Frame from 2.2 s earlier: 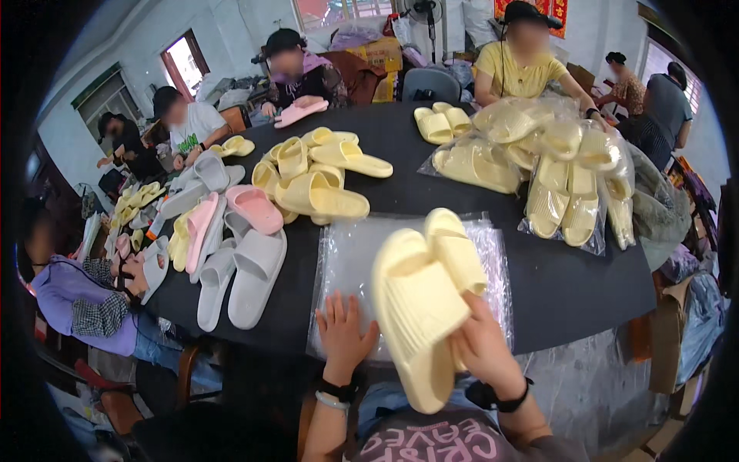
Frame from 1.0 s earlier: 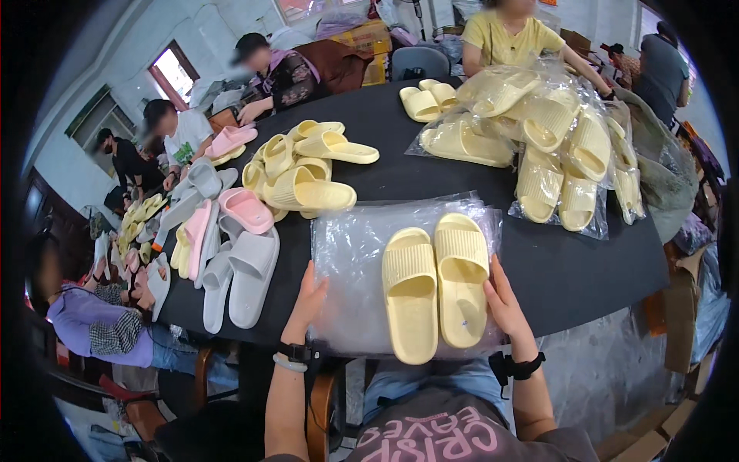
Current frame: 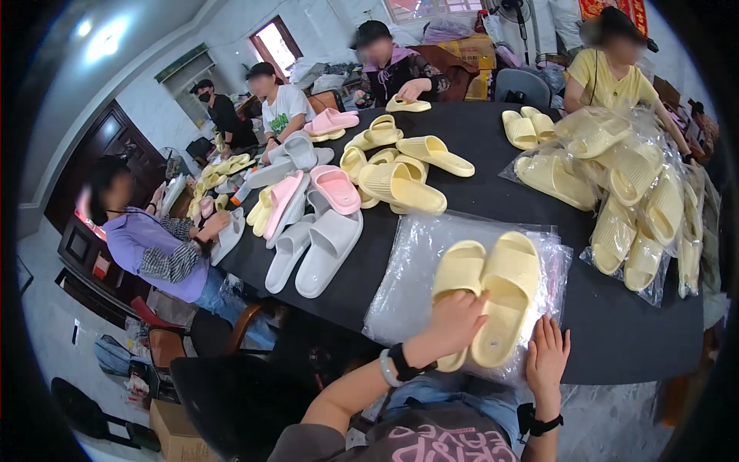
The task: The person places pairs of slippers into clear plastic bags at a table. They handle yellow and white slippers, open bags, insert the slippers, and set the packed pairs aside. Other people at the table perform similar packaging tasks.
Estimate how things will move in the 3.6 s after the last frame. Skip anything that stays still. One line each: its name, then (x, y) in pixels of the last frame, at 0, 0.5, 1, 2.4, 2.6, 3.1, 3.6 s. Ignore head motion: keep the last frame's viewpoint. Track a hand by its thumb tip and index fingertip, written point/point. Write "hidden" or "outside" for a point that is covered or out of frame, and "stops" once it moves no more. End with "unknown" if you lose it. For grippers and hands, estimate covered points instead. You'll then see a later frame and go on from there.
pair of yellow slippers: (487, 298) (307, 212) (286, 213) (284, 219) stops
pair of yellow slippers: (647, 188) (647, 188) (647, 188) (649, 185) (614, 196) (509, 298) (505, 303)
clear plastic bag: (647, 188) (647, 188) (647, 188) (658, 187) (622, 200) (513, 299) (512, 306)
left hand: (484, 318)/(485, 293) (309, 220)/(307, 210) (306, 223)/(299, 211) (414, 320)/(412, 292) (416, 320)/(415, 292) (422, 321)/(419, 292) (415, 316)/(414, 292)
right hand: (531, 345)/(542, 322) (529, 348)/(544, 323) (539, 345)/(560, 318) (645, 231)/(650, 225) (617, 227)/(627, 218) (427, 355)/(430, 329) (573, 321)/(588, 299)

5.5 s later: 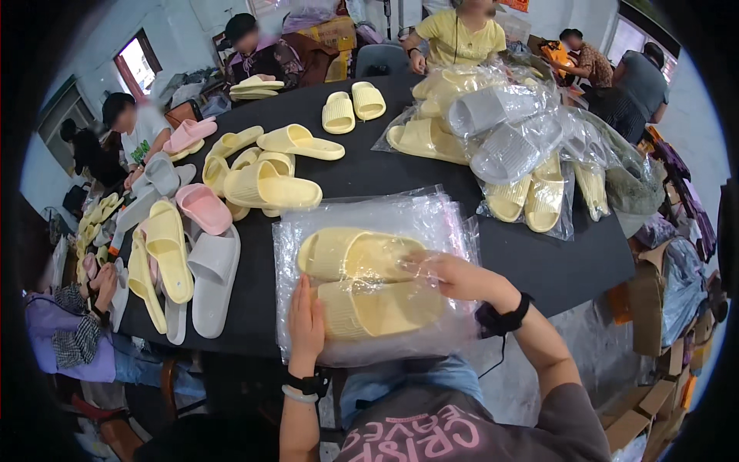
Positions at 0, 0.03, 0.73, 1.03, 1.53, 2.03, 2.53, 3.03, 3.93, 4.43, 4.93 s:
pair of yellow slippers: (369, 283) (370, 282) (352, 276) (356, 275) (451, 266) (410, 283) (363, 298) (435, 274) (380, 286) (343, 279) (174, 242)
clear plastic bag: (387, 286) (386, 286) (369, 283) (367, 280) (375, 282) stops
right hand: (426, 281)/(409, 264) (420, 280)/(402, 263) (397, 300)/(383, 284) (373, 298)/(353, 284) (474, 282)/(472, 280) (465, 335)/(458, 321) (369, 321)/(365, 303) (438, 282)/(439, 269) (439, 309)/(444, 281) (436, 315)/(435, 289) (437, 316)/(434, 292)

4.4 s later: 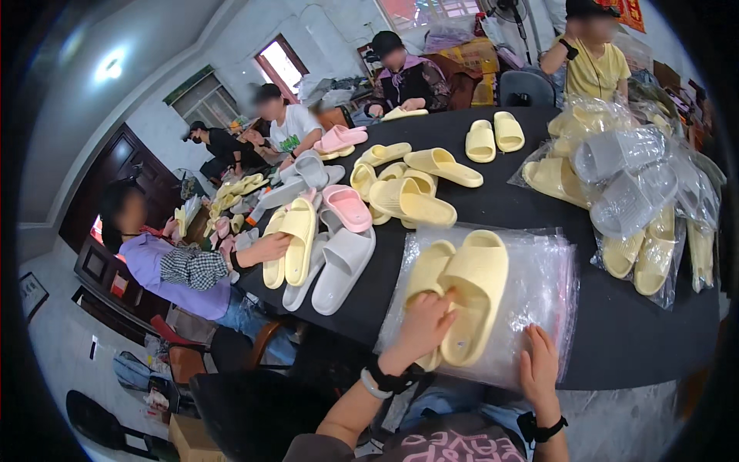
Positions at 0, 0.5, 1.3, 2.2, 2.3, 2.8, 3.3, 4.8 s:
pair of yellow slippers: (457, 296) (317, 227) (298, 234) stops
pair of greyish-white slippers: (626, 176) (626, 176) (626, 176) (592, 200) (590, 201) (609, 166) (475, 276) (482, 304)
clear plastic bag: (629, 176) (629, 176) (629, 176) (595, 200) (593, 201) (612, 163) (473, 276) (489, 303)
left hand: (453, 313)/(452, 290) (316, 229)/(315, 226) (432, 323)/(430, 295) (480, 338)/(475, 306) (483, 340)/(476, 306) (489, 342)/(481, 305) (486, 347)/(482, 318) (424, 330)/(417, 302)
right hand: (525, 352)/(534, 328) (526, 354)/(532, 331) (512, 356)/(525, 328) (589, 251)/(594, 226) (599, 239)/(606, 222) (641, 178)/(646, 190) (496, 311)/(514, 296) (529, 374)/(569, 330)

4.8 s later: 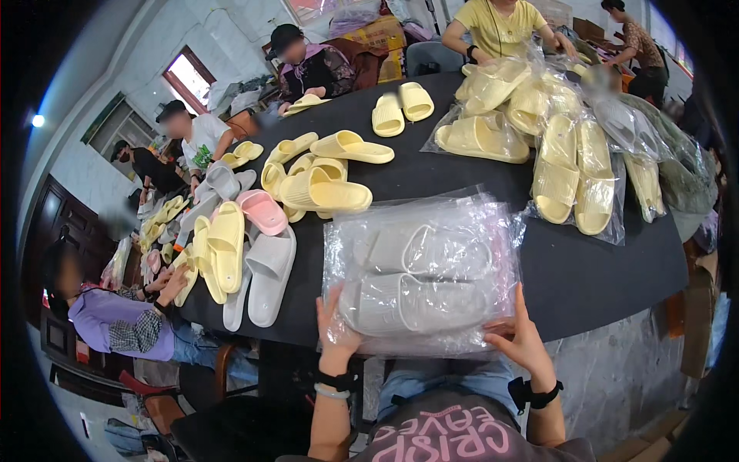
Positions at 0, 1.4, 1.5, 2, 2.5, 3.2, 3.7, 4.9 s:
pair of greyish-white slippers: (418, 280) (403, 271) (405, 274) (405, 274) (405, 275) (457, 276) (547, 267) (442, 286)
left hand: (368, 318)/(352, 291) (335, 280)/(331, 263) (335, 287)/(329, 268) (357, 299)/(349, 278) (360, 300)/(349, 277) (371, 299)/(354, 279) (373, 301)/(344, 279) (380, 311)/(373, 288)
right hand: (488, 339)/(518, 286) (526, 304)/(499, 298) (514, 326)/(492, 312) (505, 353)/(489, 350) (421, 297)/(404, 288) (476, 297)/(465, 291) (560, 286)/(556, 278) (438, 299)/(432, 281)

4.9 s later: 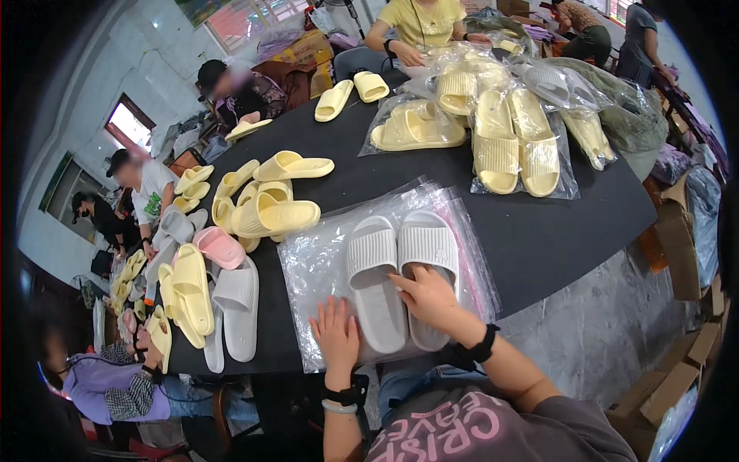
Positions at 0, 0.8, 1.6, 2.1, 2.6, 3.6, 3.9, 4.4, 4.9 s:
pair of greyish-white slippers: (402, 280) (389, 279) (174, 257) (184, 279) (191, 285) stops
left hand: (352, 320)/(340, 300) (395, 298)/(385, 276) (174, 258)/(168, 251) (243, 296)/(218, 279) (244, 311)/(225, 292) (312, 306)/(292, 295) (322, 313)/(293, 293) (348, 327)/(332, 300) (361, 326)/(339, 301)
right hand: (404, 294)/(393, 279) (462, 307)/(469, 272) (461, 304)/(466, 273) (460, 308)/(464, 278) (461, 309)/(464, 277) (476, 281)/(486, 247) (466, 289)/(481, 249) (449, 314)/(448, 276) (472, 286)/(462, 260)

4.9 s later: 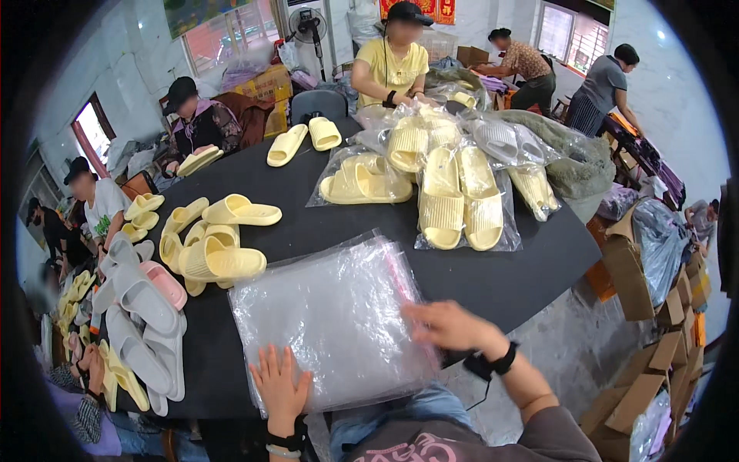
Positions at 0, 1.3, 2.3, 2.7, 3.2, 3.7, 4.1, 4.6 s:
pair of yellow slippers: (461, 199) (312, 331) (316, 333) (313, 334) (314, 332) (315, 331) (351, 320) (468, 284)
clear plastic bag: (463, 202) (331, 330) (334, 330) (333, 332) (333, 333) (339, 329) (341, 329) (335, 327)
left hand: (309, 375)/(286, 350) (317, 372)/(300, 349) (244, 389)/(244, 381) (255, 391)/(246, 379) (272, 357)/(258, 339) (275, 356)/(262, 337) (279, 354)/(261, 337) (304, 360)/(275, 336)
right hand: (418, 338)/(407, 313) (326, 373)/(320, 339) (431, 348)/(434, 330) (436, 345)/(433, 323) (447, 313)/(428, 300) (329, 353)/(314, 347) (370, 334)/(352, 327) (486, 299)/(481, 289)

